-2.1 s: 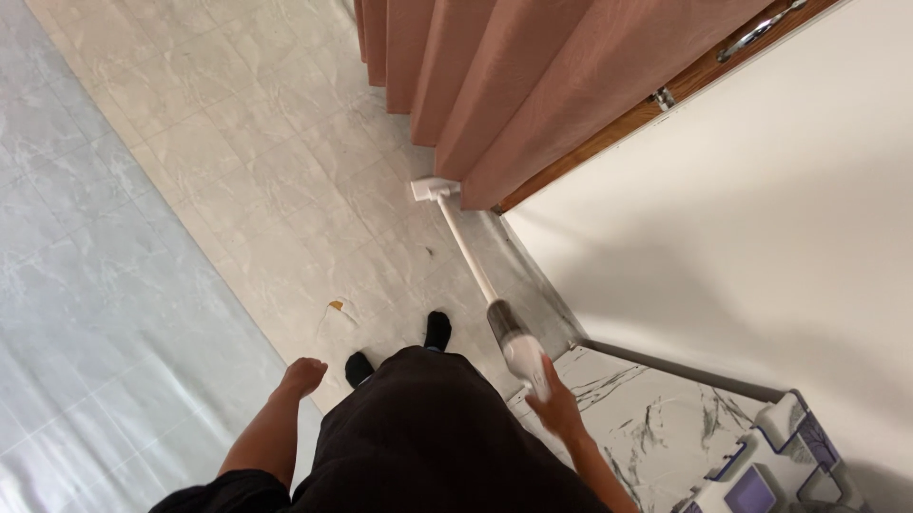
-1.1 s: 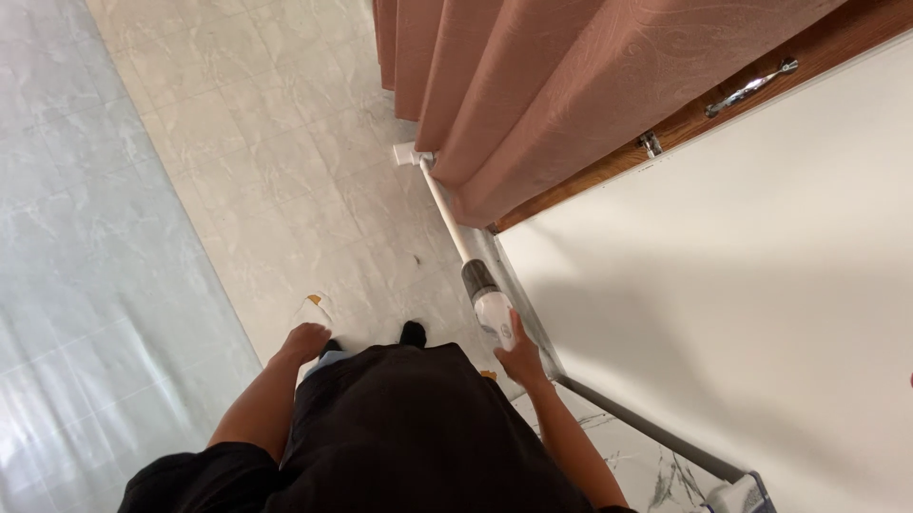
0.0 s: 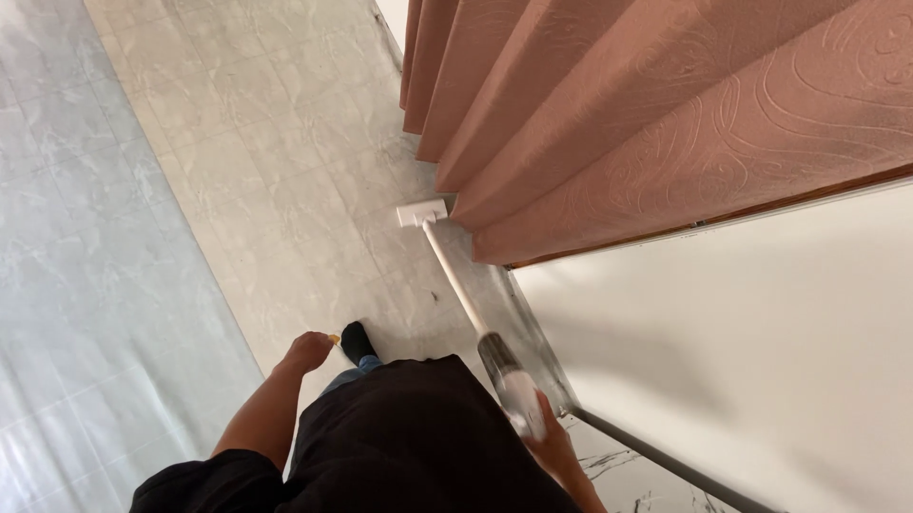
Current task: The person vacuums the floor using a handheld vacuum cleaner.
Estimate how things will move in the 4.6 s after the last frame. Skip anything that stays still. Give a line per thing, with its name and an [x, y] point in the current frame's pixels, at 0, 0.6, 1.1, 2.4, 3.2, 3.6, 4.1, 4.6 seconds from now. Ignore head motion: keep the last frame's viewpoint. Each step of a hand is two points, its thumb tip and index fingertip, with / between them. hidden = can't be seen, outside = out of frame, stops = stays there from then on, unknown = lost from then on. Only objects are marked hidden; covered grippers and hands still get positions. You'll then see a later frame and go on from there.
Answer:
white stick vacuum cleaner: [494, 348] [471, 269] [464, 222] [434, 136] [426, 142] [407, 93] [414, 122] [391, 66]
left hand: [335, 339]/[330, 345] [322, 327]/[316, 337] [317, 306]/[314, 317] [303, 215]/[305, 219] [272, 201]/[273, 213] [254, 195]/[254, 207] [255, 187]/[253, 202] [255, 183]/[254, 200]
right hand: [522, 437]/[540, 390] [494, 345]/[512, 301] [487, 290]/[504, 251] [460, 203]/[477, 161] [455, 208]/[473, 167] [422, 154]/[442, 122] [430, 187]/[454, 152] [402, 131]/[427, 96]

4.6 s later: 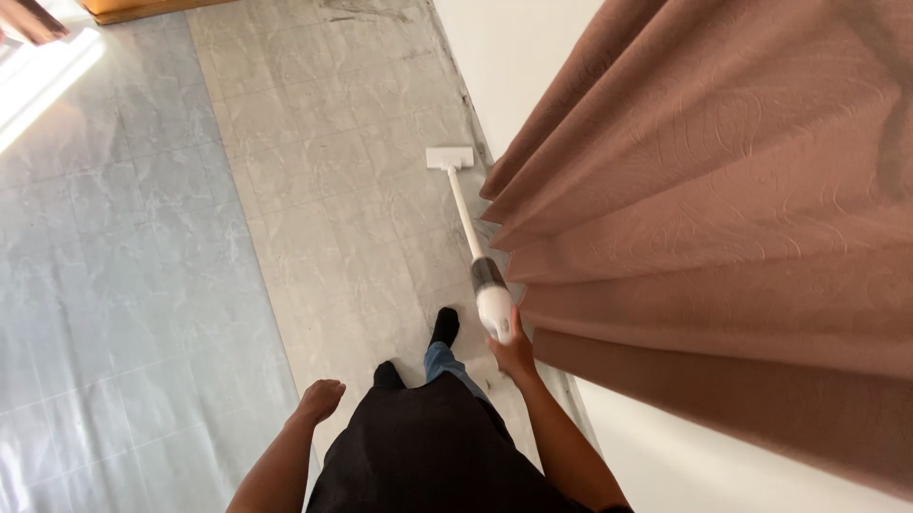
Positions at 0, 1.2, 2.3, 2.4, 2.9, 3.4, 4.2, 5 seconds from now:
white stick vacuum cleaner: [485, 271] [483, 274] [439, 197] [435, 189] [460, 267] [429, 203] [408, 187] [409, 191]
left hand: [348, 379]/[344, 389] [342, 352]/[341, 365] [298, 297]/[292, 312] [304, 292]/[298, 304] [288, 305]/[282, 320] [298, 299]/[295, 303] [276, 275]/[265, 273] [271, 266]/[265, 270]
right hand: [489, 339]/[516, 300] [500, 340]/[519, 298] [452, 252]/[473, 220] [450, 245]/[470, 213] [482, 332]/[502, 294] [445, 263]/[464, 227] [423, 245]/[443, 209] [421, 254]/[446, 222]

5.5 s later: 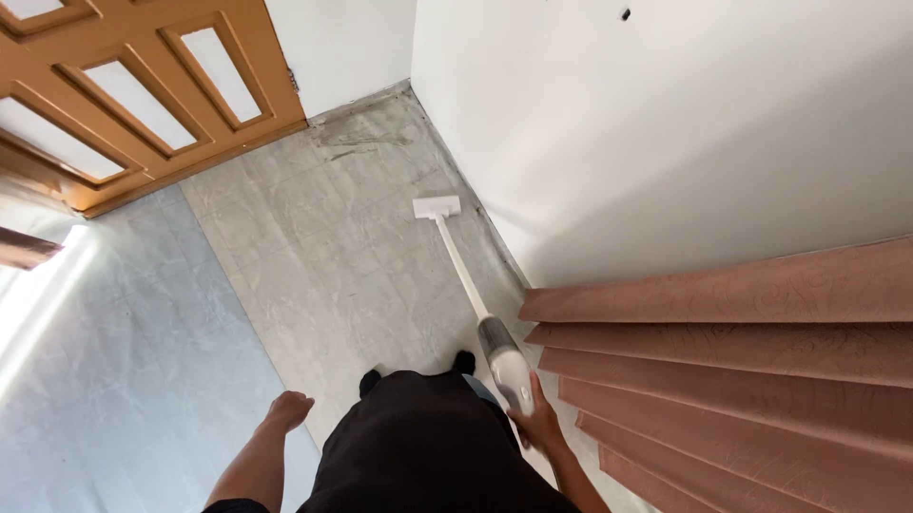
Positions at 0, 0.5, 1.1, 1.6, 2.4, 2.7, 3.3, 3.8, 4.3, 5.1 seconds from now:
white stick vacuum cleaner: [494, 332] [459, 280] [464, 221] [488, 265] [498, 290] [464, 233] [464, 211] [485, 156] [504, 69] [439, 23]
left hand: [325, 387]/[316, 399] [329, 353]/[326, 358] [342, 345]/[338, 355] [344, 341]/[339, 351] [341, 346]/[334, 359] [340, 340]/[335, 352] [334, 330]/[328, 350] [324, 196]/[318, 204] [372, 68]/[356, 79] outside
right hand: [510, 415]/[534, 371] [477, 349]/[497, 301] [485, 277]/[503, 243] [508, 332]/[529, 291] [523, 365]/[543, 318] [479, 291]/[503, 254] [473, 270]/[501, 230] [492, 221]/[521, 191] [484, 127]/[524, 111] [386, 55]/[433, 64]

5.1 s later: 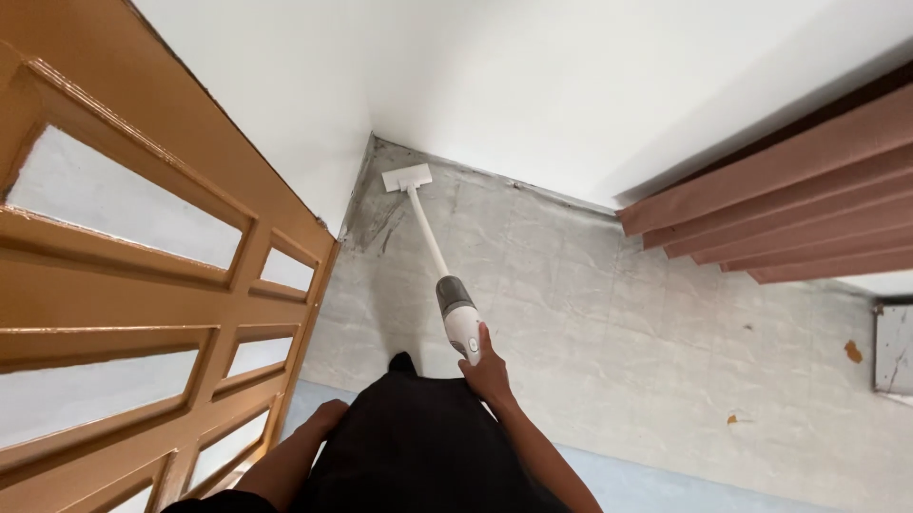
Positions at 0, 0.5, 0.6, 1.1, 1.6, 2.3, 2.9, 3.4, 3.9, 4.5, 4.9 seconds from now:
white stick vacuum cleaner: [451, 291] [461, 339] [448, 322] [416, 301] [390, 246] [372, 253] [431, 331] [432, 300] [446, 284] [480, 349] [489, 293]
left hand: [367, 400]/[358, 404] [353, 406]/[349, 404] [345, 423]/[343, 421] [304, 385]/[308, 378] [286, 385]/[291, 378] [292, 382]/[293, 376] [284, 383]/[286, 376] [294, 384]/[294, 376] [295, 388]/[295, 383] [322, 380]/[319, 377] [335, 359]/[328, 365]
right hand: [462, 360]/[487, 318] [464, 424]/[496, 380] [445, 401]/[479, 359] [404, 376]/[443, 334] [376, 310]/[417, 275] [358, 318]/[401, 288] [435, 412]/[468, 375] [433, 374]/[468, 340] [443, 351]/[478, 321] [473, 436]/[511, 406] [479, 363]/[515, 338]

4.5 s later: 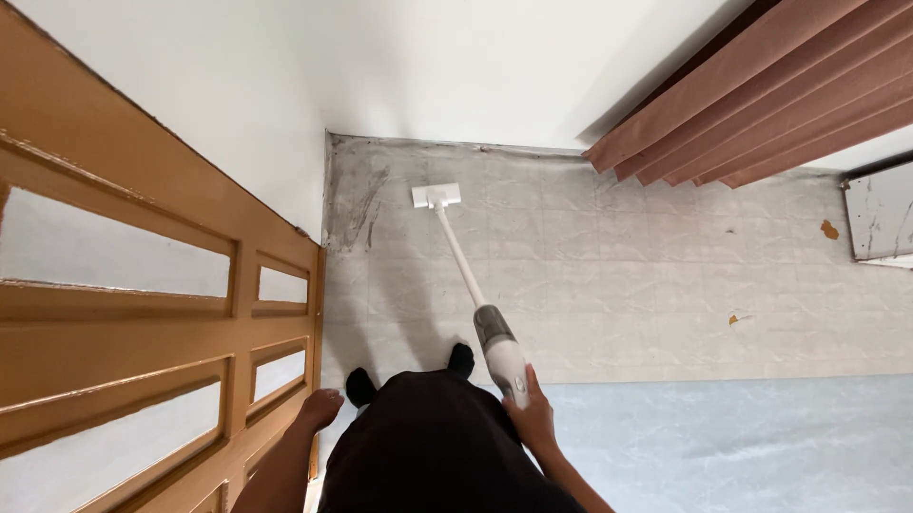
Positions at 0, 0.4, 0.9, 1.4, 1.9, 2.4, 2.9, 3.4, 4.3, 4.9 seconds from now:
white stick vacuum cleaner: [489, 321] [484, 266] [492, 292] [489, 303] [472, 239] [473, 292] [479, 266] [509, 262] [542, 244] [567, 280]
left hand: [350, 391]/[346, 389] [356, 368]/[351, 376] [367, 350]/[363, 350] [359, 321]/[354, 322] [340, 312]/[334, 317] [333, 301]/[328, 305] [339, 304]/[336, 310] [367, 307]/[360, 315] [398, 320]/[390, 327] [411, 322]/[402, 331]
right hand: [505, 402]/[532, 365] [492, 334]/[519, 302] [504, 364]/[529, 326] [494, 386]/[523, 350] [466, 309]/[499, 285] [469, 371]/[507, 337] [481, 336]/[514, 306] [509, 327]/[541, 298] [543, 311]/[571, 282] [570, 345]/[599, 313]

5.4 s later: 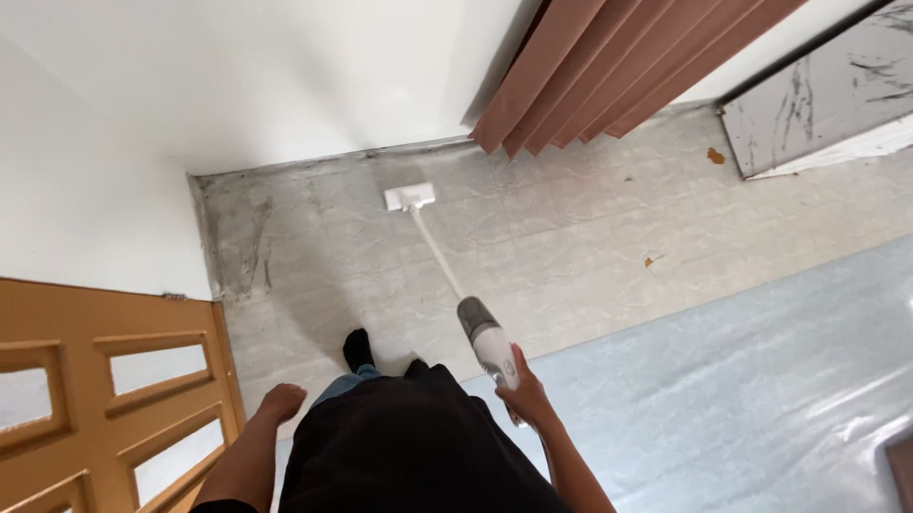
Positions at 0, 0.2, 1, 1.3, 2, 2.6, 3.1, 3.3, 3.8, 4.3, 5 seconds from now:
white stick vacuum cleaner: [472, 312] [459, 307] [462, 313] [452, 250] [475, 252] [518, 266] [541, 303] [531, 305] [527, 281] [503, 248] [514, 259]
left hand: [310, 389]/[311, 393] [308, 363]/[308, 370] [299, 343]/[299, 350] [324, 314]/[323, 320] [328, 302]/[321, 312] [389, 331]/[388, 329] [396, 350]/[391, 343] [388, 334]/[383, 331] [392, 299]/[388, 298] [371, 285]/[363, 295] [360, 292]/[355, 294]
right hand: [499, 391]/[516, 342] [482, 384]/[502, 337] [472, 389]/[498, 351] [466, 319]/[487, 283] [485, 322]/[508, 287] [538, 333]/[555, 294] [569, 381]/[581, 343] [553, 384]/[571, 345] [542, 355]/[565, 318] [513, 312]/[534, 276] [522, 324]/[547, 292]

